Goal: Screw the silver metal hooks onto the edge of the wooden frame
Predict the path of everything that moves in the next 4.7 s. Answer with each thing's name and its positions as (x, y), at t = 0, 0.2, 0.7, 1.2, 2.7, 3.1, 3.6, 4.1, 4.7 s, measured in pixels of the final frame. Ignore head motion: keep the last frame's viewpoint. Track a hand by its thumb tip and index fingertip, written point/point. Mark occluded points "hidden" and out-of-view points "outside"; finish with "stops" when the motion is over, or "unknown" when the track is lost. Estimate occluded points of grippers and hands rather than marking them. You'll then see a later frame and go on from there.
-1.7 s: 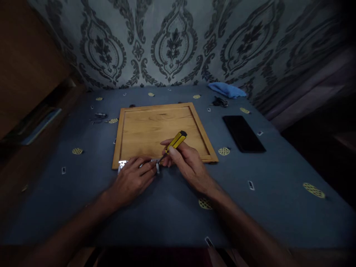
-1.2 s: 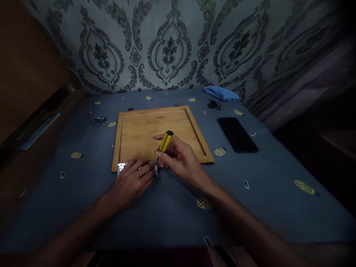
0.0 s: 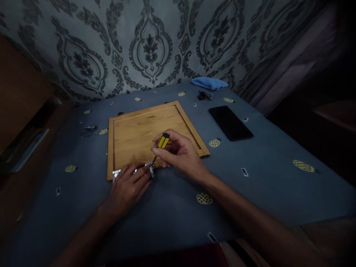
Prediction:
yellow and black screwdriver: (160, 148) (158, 148) (157, 149) (157, 151) (152, 149) (150, 149) (152, 148) (156, 144) (155, 147)
right hand: (150, 151)/(156, 145) (152, 148)/(148, 145) (152, 152)/(151, 148) (149, 156)/(154, 152) (142, 154)/(152, 151) (145, 153)/(149, 152) (144, 153)/(150, 153) (146, 145)/(160, 148) (142, 151)/(159, 148)

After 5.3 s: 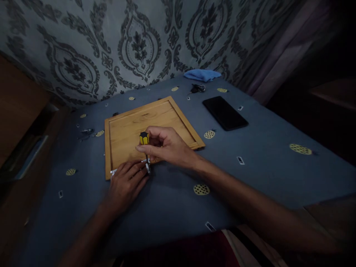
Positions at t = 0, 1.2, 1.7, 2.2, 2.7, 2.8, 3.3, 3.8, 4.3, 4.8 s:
right hand: (132, 149)/(149, 147) (134, 146)/(149, 145) (135, 142)/(156, 139) (134, 143)/(154, 141) (136, 142)/(150, 145) (135, 144)/(150, 146) (136, 145)/(150, 146) (135, 147)/(149, 147) (135, 141)/(158, 140) (132, 146)/(153, 143)

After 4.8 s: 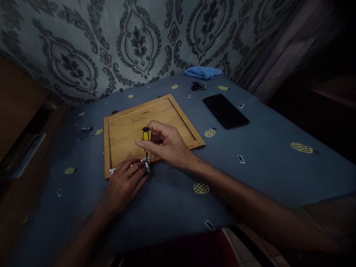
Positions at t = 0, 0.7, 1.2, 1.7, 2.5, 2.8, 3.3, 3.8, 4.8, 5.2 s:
yellow and black screwdriver: (146, 140) (143, 141) (143, 141) (149, 139) (148, 139) (146, 141) (143, 143) (142, 144) (150, 131) (144, 140)
right hand: (131, 145)/(152, 141) (134, 143)/(148, 144) (134, 146)/(146, 147) (135, 139)/(156, 142) (134, 139)/(154, 142) (133, 142)/(152, 144) (132, 149)/(146, 148) (133, 149)/(147, 148) (137, 135)/(154, 138) (132, 143)/(149, 144)

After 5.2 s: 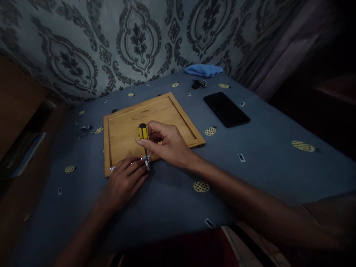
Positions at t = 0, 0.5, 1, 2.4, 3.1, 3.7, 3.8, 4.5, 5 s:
yellow and black screwdriver: (144, 138) (141, 140) (141, 143) (141, 146) (144, 139) (141, 144) (141, 144) (140, 145) (135, 147)
left hand: (146, 172)/(149, 166) (146, 173)/(150, 166) (146, 173)/(149, 166) (146, 172)/(149, 165) (146, 173)/(149, 166) (146, 173)/(149, 166) (146, 173)/(149, 166) (130, 157)/(130, 157) (140, 144)/(140, 137)
right hand: (132, 141)/(149, 142) (136, 144)/(150, 147) (132, 149)/(151, 147) (129, 148)/(149, 150) (137, 141)/(150, 147) (132, 147)/(150, 149) (132, 147)/(150, 150) (132, 149)/(151, 150) (149, 163)/(149, 161)

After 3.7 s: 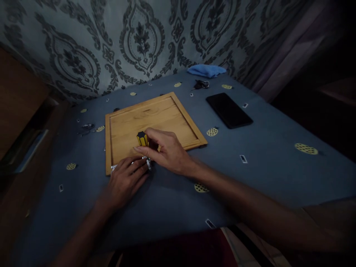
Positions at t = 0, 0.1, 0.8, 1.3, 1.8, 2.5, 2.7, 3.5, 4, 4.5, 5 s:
yellow and black screwdriver: (144, 142) (144, 143) (143, 143) (137, 146) (139, 142) (142, 137) (142, 139) (142, 140) (142, 141) (141, 146) (139, 148)
left hand: (147, 172)/(150, 165) (147, 172)/(150, 165) (132, 156)/(133, 155) (143, 142)/(143, 136) (141, 135)/(147, 135) (156, 118)/(152, 122) (156, 127)/(154, 123) (148, 119)/(144, 120) (147, 120)/(147, 122) (148, 148)/(152, 142) (144, 152)/(142, 146)
right hand: (135, 146)/(153, 148) (135, 146)/(153, 149) (134, 147)/(154, 149) (151, 163)/(151, 160) (156, 170)/(147, 169) (157, 169)/(148, 169) stops

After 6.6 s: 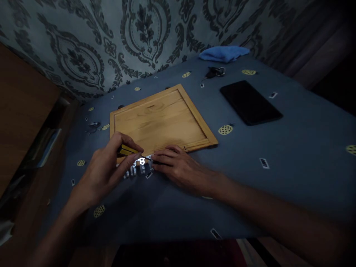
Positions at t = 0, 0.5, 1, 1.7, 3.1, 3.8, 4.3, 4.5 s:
yellow and black screwdriver: (131, 151) (133, 152) (129, 151) (130, 153) (125, 149) (102, 152) (119, 157) (122, 156)
left hand: (139, 156)/(137, 149) (140, 156)/(138, 149) (138, 154)/(133, 149) (138, 156)/(134, 149) (127, 123)/(120, 154) (95, 131)/(100, 158) (124, 141)/(123, 163) (126, 141)/(124, 162)
right hand: (161, 170)/(150, 169) (161, 170)/(150, 169) (161, 170)/(151, 168) (160, 170)/(150, 168) (161, 169)/(150, 169) (163, 160)/(152, 159) (159, 170)/(149, 167) (159, 170)/(150, 168)

